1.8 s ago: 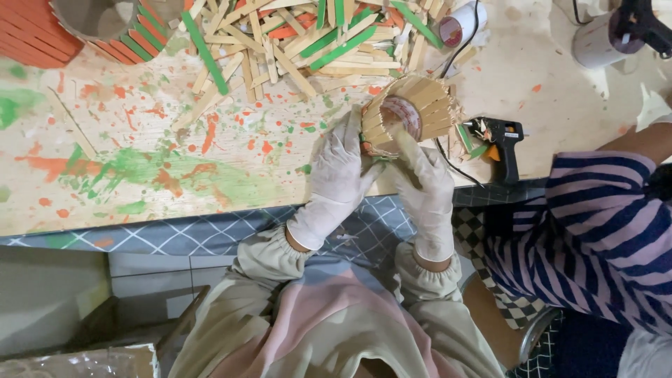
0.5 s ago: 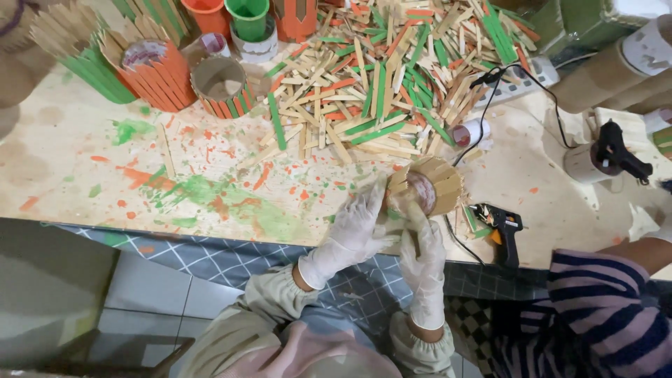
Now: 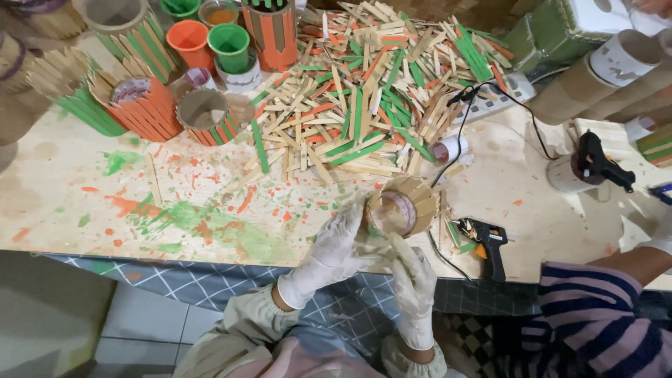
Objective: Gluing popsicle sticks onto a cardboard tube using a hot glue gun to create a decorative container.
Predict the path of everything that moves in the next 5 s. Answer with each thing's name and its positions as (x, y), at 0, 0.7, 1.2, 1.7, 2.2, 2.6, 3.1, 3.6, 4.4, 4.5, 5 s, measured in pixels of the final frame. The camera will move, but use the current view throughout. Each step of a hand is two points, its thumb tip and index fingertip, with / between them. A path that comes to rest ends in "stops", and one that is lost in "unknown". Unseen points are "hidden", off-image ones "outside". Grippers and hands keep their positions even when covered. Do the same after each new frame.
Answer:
left hand: (386, 261)/(361, 194) (384, 245)/(351, 190) (376, 236)/(349, 189) (371, 227)/(346, 182) (370, 228)/(346, 186) (369, 229)/(344, 186) (371, 228)/(346, 186) (371, 230)/(349, 186) (395, 53)/(406, 30) (410, 27)/(423, 6) (427, 6)/(418, 16)
right hand: (397, 256)/(400, 236) (410, 296)/(454, 281) (396, 279)/(423, 255) (396, 283)/(437, 266) (390, 275)/(432, 258) (399, 288)/(437, 275) (388, 277)/(432, 261) (388, 283)/(427, 259) outside/(666, 196) outside outside

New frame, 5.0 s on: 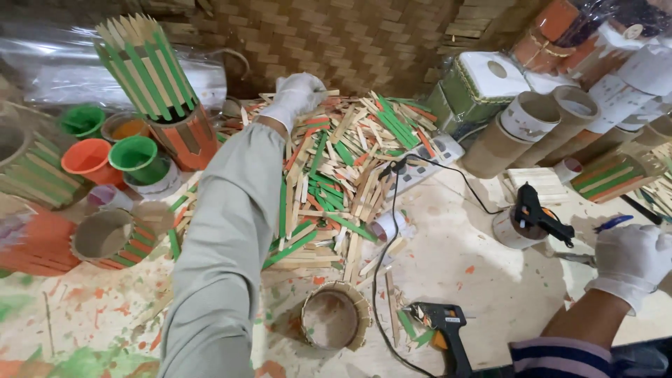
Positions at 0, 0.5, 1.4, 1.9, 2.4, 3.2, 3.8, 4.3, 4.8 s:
black hot glue gun: (445, 322) (445, 322) (445, 322) (445, 322) (445, 322) (445, 322) (420, 365) outside outside
short plain wooden popsicle stick: hidden (315, 172) outside outside outside (353, 370) stops
left hand: (329, 95)/(325, 103) (298, 178)/(312, 173) outside outside outside outside outside outside outside
right hand: (623, 239)/(620, 245) (383, 333)/(416, 320) outside outside outside (408, 359)/(439, 354) (397, 372)/(447, 369) outside outside

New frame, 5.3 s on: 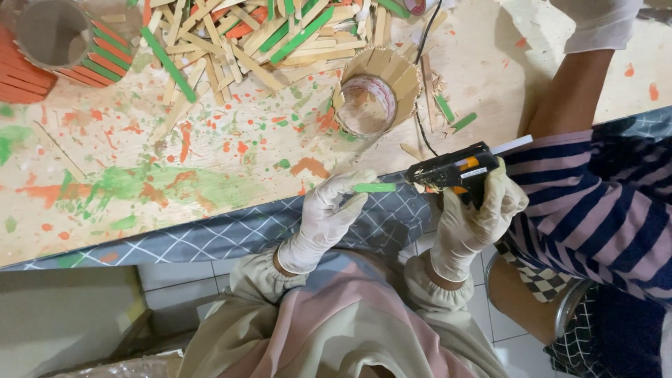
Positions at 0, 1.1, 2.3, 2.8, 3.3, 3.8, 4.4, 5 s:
black hot glue gun: (458, 171) (475, 116) stops
short green popsicle stick: (374, 188) (370, 186) (382, 205) (382, 204) (379, 204) (378, 205) (373, 199) (369, 197)
short plain wooden popsicle stick: (411, 151) (411, 151) (404, 204) (401, 210) (396, 207) (392, 205) stops
left hand: (368, 196)/(363, 177) (361, 194)/(357, 182) (378, 210)/(382, 189) (380, 210)/(381, 189) (383, 212)/(384, 191) (383, 212)/(383, 192) (380, 209)/(376, 190) (378, 207)/(373, 189)
right hand: (446, 171)/(497, 166) (415, 152)/(420, 147) (415, 213)/(420, 205) (406, 217)/(415, 212) (400, 214)/(411, 208) (392, 209)/(405, 207) (386, 203)/(397, 206) (392, 219)/(406, 193)

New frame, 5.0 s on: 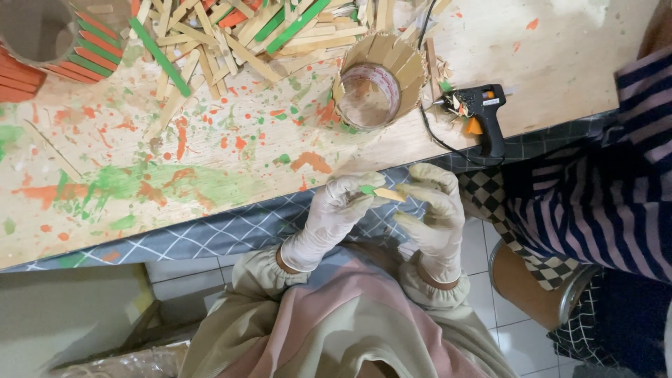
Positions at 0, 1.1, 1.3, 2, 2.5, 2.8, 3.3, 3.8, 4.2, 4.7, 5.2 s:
black hot glue gun: (482, 105) (482, 105) (482, 105) (482, 105) (482, 105) (482, 105) (482, 105) (482, 105) (481, 105) (455, 164) (449, 173)
short green popsicle stick: (369, 190) (386, 205) (384, 200) (382, 201) (382, 202) (382, 201) (381, 202) hidden hidden hidden hidden
right hand: (391, 214)/(406, 187) (392, 214)/(439, 158) (390, 207)/(437, 166) (383, 208)/(412, 175) (386, 209)/(415, 178) (389, 208)/(413, 177) (384, 208)/(403, 191) (419, 190)/(444, 174) (454, 123)/(508, 106) (438, 168)/(490, 155) (434, 177)/(481, 167)

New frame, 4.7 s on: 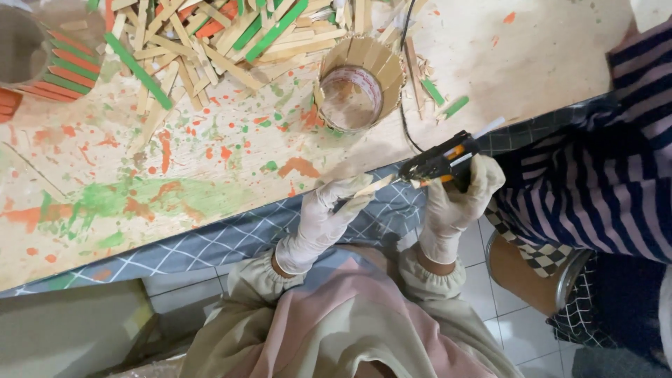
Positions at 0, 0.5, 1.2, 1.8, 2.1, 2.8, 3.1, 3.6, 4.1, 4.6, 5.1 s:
black hot glue gun: (444, 163) (439, 171) (440, 172) (489, 126) (486, 97) (489, 110) stops
short plain wooden popsicle stick: (374, 187) (370, 193) (371, 191) (367, 187) (365, 186) (366, 187) (371, 188) (381, 180) (369, 173) (345, 142) (348, 137)
left hand: (368, 200)/(364, 180) (370, 204)/(369, 184) (367, 205)/(364, 186) (358, 202)/(354, 182) (364, 204)/(356, 189) (363, 207)/(360, 191) (367, 211)/(366, 193) (376, 209)/(375, 195) (358, 210)/(366, 189) (328, 142)/(286, 85) (331, 149)/(296, 93)
right hand: (427, 168)/(478, 152) (424, 177)/(470, 164) (432, 173)/(472, 163) (467, 140)/(518, 129) (462, 115)/(510, 102) (376, 216)/(375, 214) (376, 223)/(371, 208) (371, 206)/(378, 203) (377, 189)/(378, 188) (359, 144)/(360, 146) (360, 139)/(358, 140)

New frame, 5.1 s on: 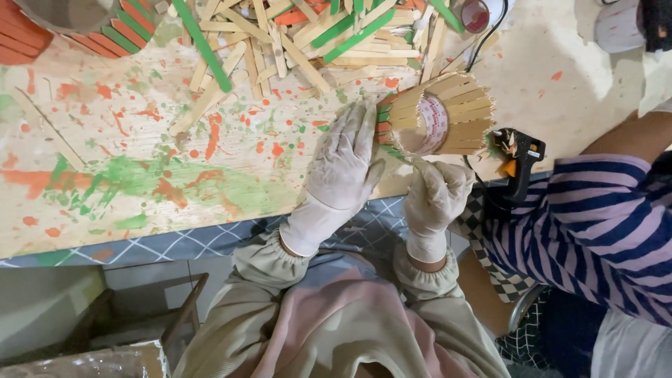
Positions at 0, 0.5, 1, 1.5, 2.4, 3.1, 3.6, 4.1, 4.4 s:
left hand: (385, 165)/(372, 105) (385, 164)/(373, 105) (396, 170)/(372, 100) (395, 167)/(380, 102) (391, 164)/(378, 103) (390, 164)/(379, 104) (386, 165)/(379, 106) (396, 176)/(374, 101) (397, 179)/(383, 110)
right hand: (418, 161)/(418, 162) (417, 159)/(419, 161) (416, 157)/(416, 158) (416, 154)/(418, 153) (404, 162)/(420, 144) (399, 159)/(412, 156) (404, 158)/(414, 155) (421, 177)/(463, 151) (493, 189)/(509, 172)

